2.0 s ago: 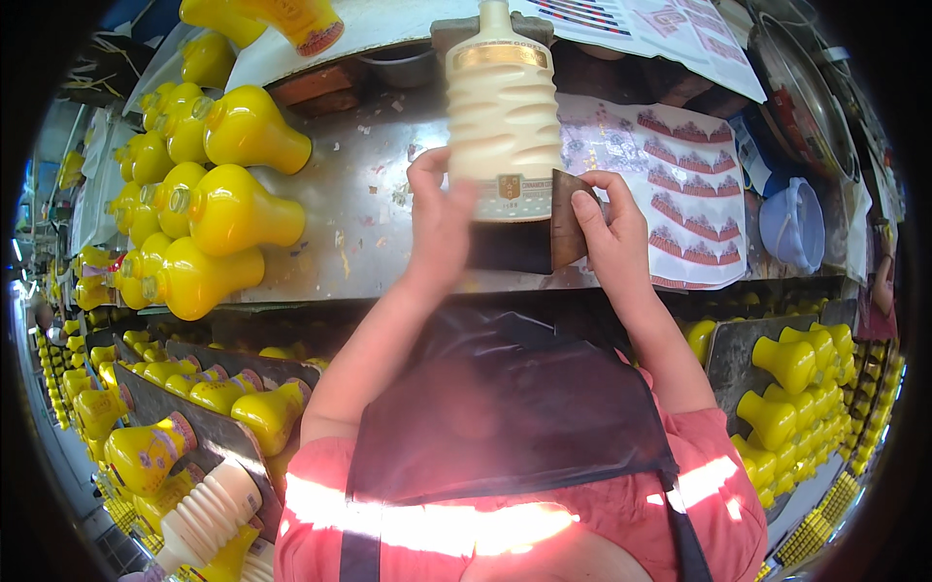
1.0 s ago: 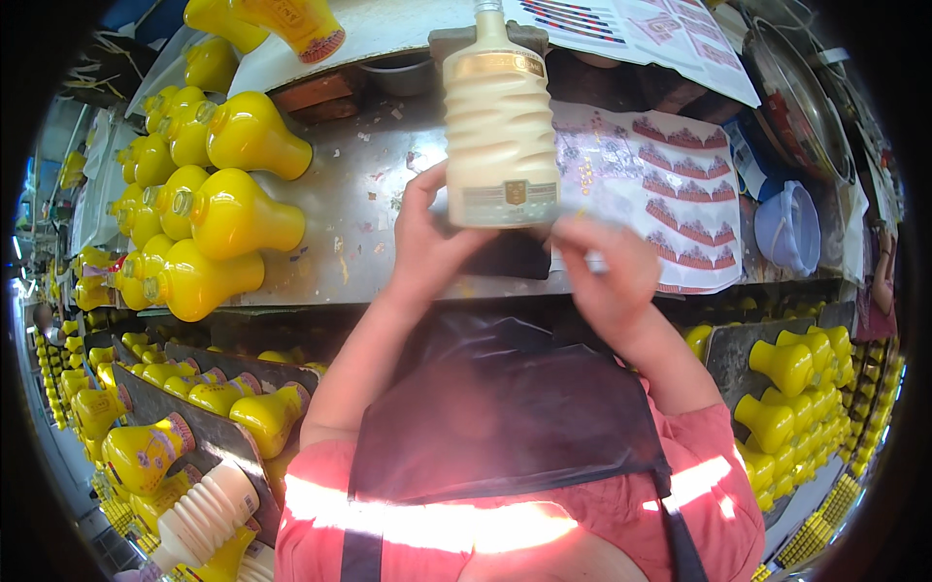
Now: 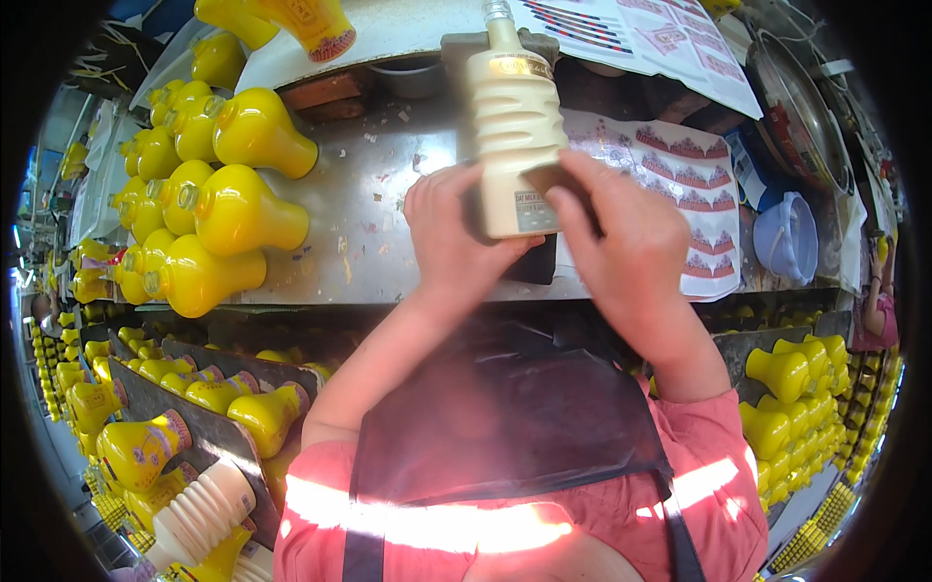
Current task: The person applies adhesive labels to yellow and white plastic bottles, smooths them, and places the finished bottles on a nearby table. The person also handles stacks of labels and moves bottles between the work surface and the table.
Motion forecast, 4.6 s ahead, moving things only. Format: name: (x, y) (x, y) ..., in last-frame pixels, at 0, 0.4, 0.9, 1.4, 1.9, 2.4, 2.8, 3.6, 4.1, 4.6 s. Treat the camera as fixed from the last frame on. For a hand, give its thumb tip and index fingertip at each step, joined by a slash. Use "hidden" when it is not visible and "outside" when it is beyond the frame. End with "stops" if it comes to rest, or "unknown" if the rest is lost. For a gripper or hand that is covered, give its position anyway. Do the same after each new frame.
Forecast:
cream ribbed bottle: (517, 140) (512, 138) (505, 137) (503, 139) (502, 139) (509, 139) (521, 135) (503, 137) (488, 146) (445, 152)
brown flat scraper: (550, 183) (546, 237) (564, 229) (573, 226) (571, 172) (550, 206) (572, 229) (564, 230) (580, 216) (505, 248)
left hand: (531, 231)/(483, 168) (508, 221)/(460, 169) (492, 197)/(451, 165) (463, 192)/(445, 161) (459, 203)/(448, 164) (504, 234)/(458, 174) (521, 223)/(485, 171) (469, 126)/(443, 91) (453, 40)/(477, 42) (368, 76)/(374, 77)
right hand: (567, 198)/(571, 163) (555, 217)/(567, 192) (575, 215)/(585, 195) (583, 204)/(585, 188) (578, 164)/(583, 139) (573, 238)/(574, 221) (537, 277)/(517, 249) (567, 208)/(571, 193) (575, 222)/(583, 205) (524, 247)/(514, 228)

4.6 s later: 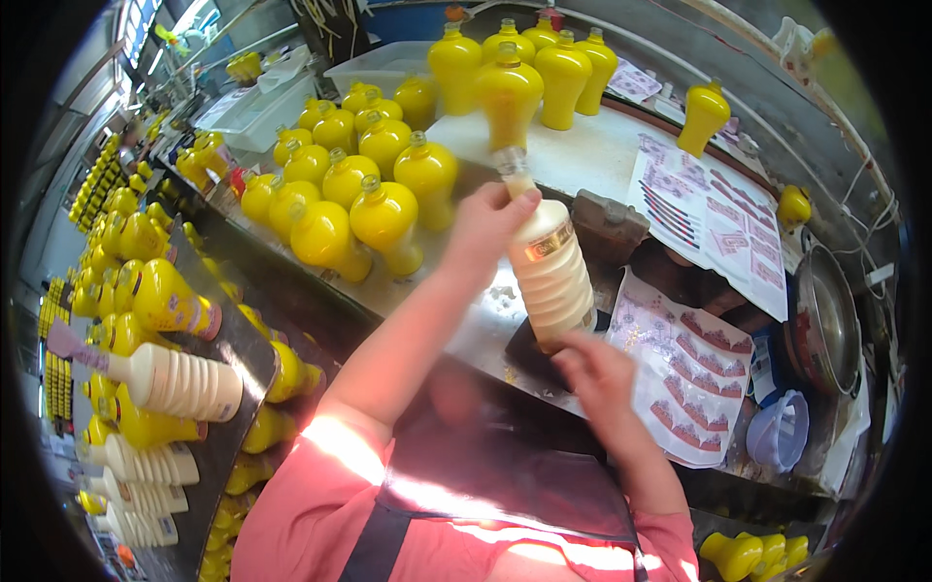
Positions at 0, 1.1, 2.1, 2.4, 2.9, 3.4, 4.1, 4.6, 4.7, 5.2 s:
cream ribbed bottle: (550, 265) (470, 274) (448, 274) (338, 277) (162, 350) (172, 371) (169, 353) (151, 421) (149, 435) (144, 497)
brown flat scraper: (556, 346) (511, 256) hidden hidden hidden hidden hidden hidden hidden hidden
cream ribbed bottle with pink paper in its neck: (182, 384) (182, 384) (182, 384) (182, 384) (182, 384) (186, 387) (194, 375) (177, 407) (166, 418) (184, 517)
cream ribbed bottle: (149, 463) (149, 463) (149, 463) (149, 463) (149, 463) (144, 460) (175, 570) (200, 573) (204, 574) outside
cream ribbed bottle: (143, 498) (143, 498) (143, 498) (143, 498) (143, 498) (143, 498) (140, 487) (156, 496) (159, 501) outside
left hand: (533, 191)/(532, 193) (483, 262)/(451, 240) (291, 370)/(288, 347) (206, 452)/(195, 431) (120, 502)/(98, 499) (108, 438)/(106, 449) (106, 495)/(83, 478) (116, 497)/(109, 494) (121, 509)/(113, 507) outside
right hand: (569, 351)/(570, 334) (494, 213)/(489, 204) (449, 259)/(441, 253) (321, 266)/(307, 254) (161, 378)/(143, 341) (164, 374)/(151, 351) (177, 360)/(161, 339) (146, 388)/(141, 366) (134, 404)/(129, 383) (151, 512)/(143, 488)

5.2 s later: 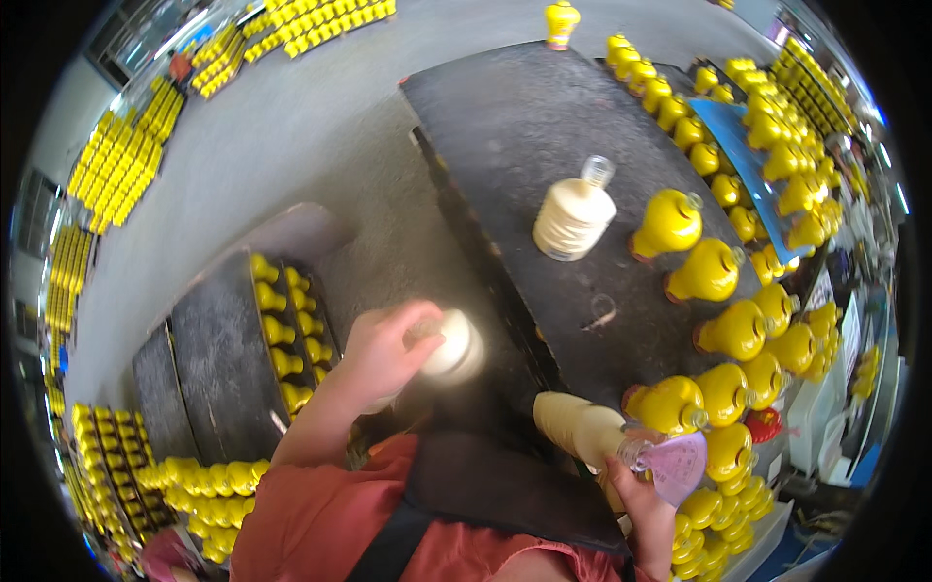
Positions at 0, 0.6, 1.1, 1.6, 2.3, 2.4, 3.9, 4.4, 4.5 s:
cream ribbed bottle: (613, 495) (408, 245) (380, 145) (341, 73) outside outside (434, 129) (445, 143) (446, 143)
cream ribbed bottle with pink paper in its neck: (582, 429) (409, 227) (361, 147) (336, 85) outside outside (456, 125) (463, 139) (464, 140)
cream ribbed bottle: (377, 402) (306, 314) (271, 262) (262, 201) (322, 84) (326, 82) hidden (420, 134) (422, 134)
cream ribbed bottle: (449, 346) (310, 286) (287, 231) (286, 178) (354, 73) (358, 72) (426, 125) (446, 135) (447, 135)
left hand: (437, 338)/(433, 317) (293, 284)/(282, 273) (255, 227)/(247, 218) (269, 172)/(263, 163) (333, 62)/(332, 56) (338, 60)/(337, 54) (418, 124)/(422, 118) (440, 135)/(443, 130) (442, 136)/(445, 131)
right hand: (602, 460)/(625, 436) (435, 226)/(447, 203) (367, 146)/(375, 136) (348, 77)/(359, 70) outside outside (457, 127)/(462, 132) (465, 142)/(472, 146) (465, 143)/(472, 147)

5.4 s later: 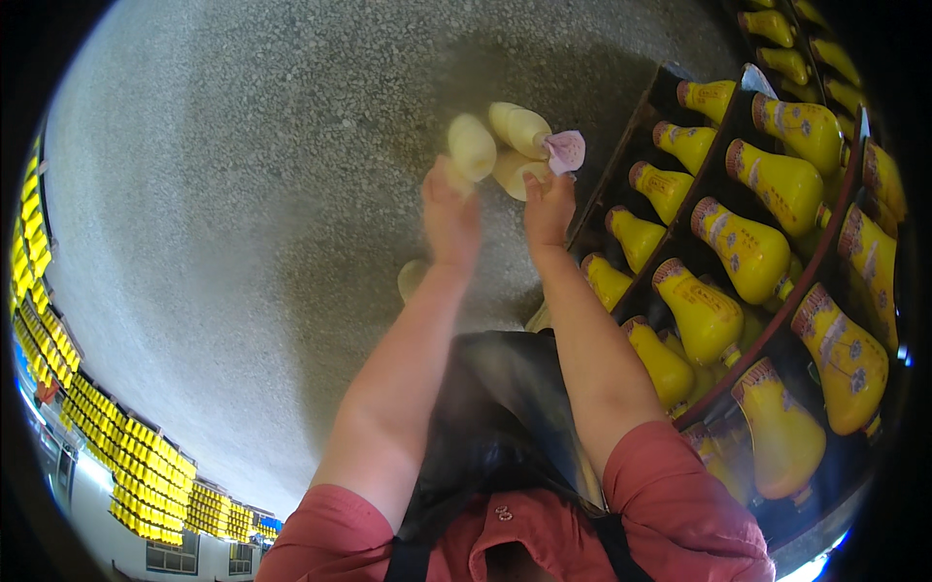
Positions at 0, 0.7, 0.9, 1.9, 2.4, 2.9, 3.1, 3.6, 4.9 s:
cream ribbed bottle: (457, 178) (461, 198) stops
cream ribbed bottle: hidden hidden hidden (810, 509) (807, 487) outside outside (521, 297) (509, 226)
left hand: (469, 198)/(443, 162) (414, 308)/(389, 285) (397, 377)/(391, 355) (317, 381)/(308, 348) (415, 419)/(402, 383) (373, 437)/(364, 407) (320, 428)/(310, 399) (308, 452)/(303, 437) (322, 445)/(311, 426)
right hand: (524, 176)/(545, 168) (452, 270)/(477, 255) (384, 341)/(395, 310) (816, 523)/(816, 525) (812, 500)/(822, 495) unknown

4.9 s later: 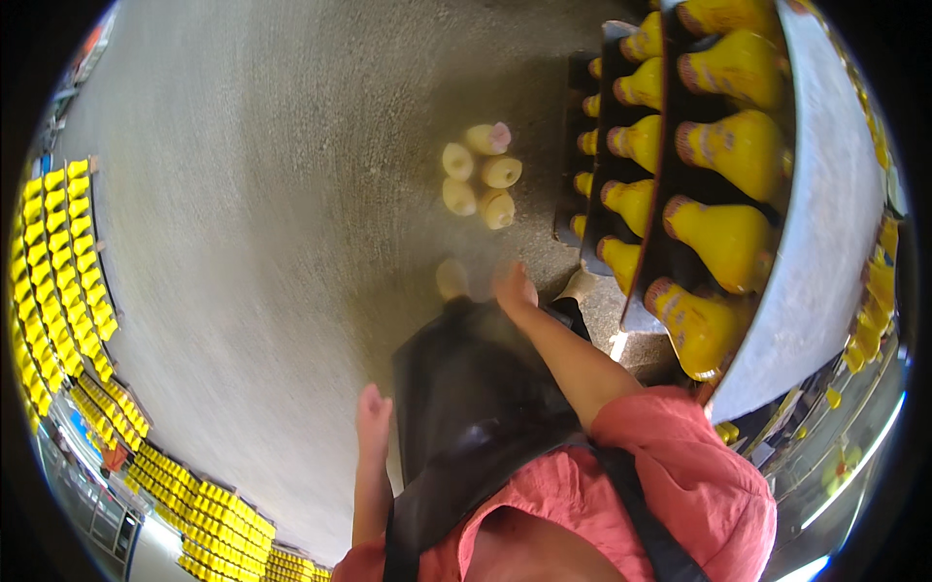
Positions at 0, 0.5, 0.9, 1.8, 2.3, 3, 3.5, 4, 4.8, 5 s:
right hand: (496, 275)/(518, 260) (603, 362)/(612, 345) (641, 420)/(641, 415) (586, 465)/(581, 463) (787, 436)/(790, 435) (873, 345)/(875, 344) (872, 349)/(876, 348) unknown

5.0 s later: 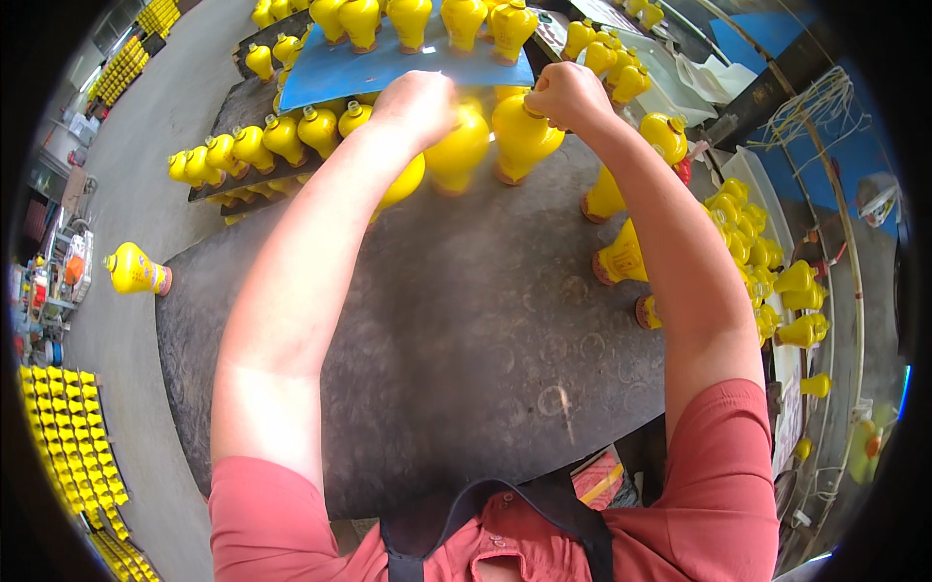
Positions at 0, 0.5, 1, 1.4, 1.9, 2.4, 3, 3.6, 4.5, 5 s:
yellow vase-shaped bottle: (396, 178) (370, 175) (357, 169) (372, 167) stops
yellow vase-shaped bottle: (454, 147) (450, 135) (450, 135) (450, 135) (450, 135) (450, 135) (450, 135) (452, 140) (490, 132) (483, 131)
yellow vase-shaped bottle: (526, 135) (529, 122) (529, 122) (529, 122) (529, 122) (529, 122) (529, 122) (527, 133) (560, 123) (555, 126)
yellow vase-shaped bottle: (606, 192) (606, 192) (626, 170) (609, 132) (615, 131) (609, 130) (608, 126) (599, 132) stops
left hand: (453, 114)/(443, 104) (419, 87)/(400, 67) (351, 96)/(356, 87) (467, 66)/(482, 53) (612, 108)/(609, 75) (613, 100)/(607, 81) (615, 99)/(609, 82) (446, 111)/(430, 93) (486, 102)/(477, 84) (428, 83)/(417, 59)
right hand: (533, 100)/(547, 99) (573, 101)/(594, 102) (637, 141)/(644, 140) (614, 107)/(623, 110) (660, 112)/(666, 113) (652, 107)/(656, 101) (649, 99)/(655, 97) (514, 112)/(519, 99) (557, 97)/(573, 98) (554, 96)/(571, 103)

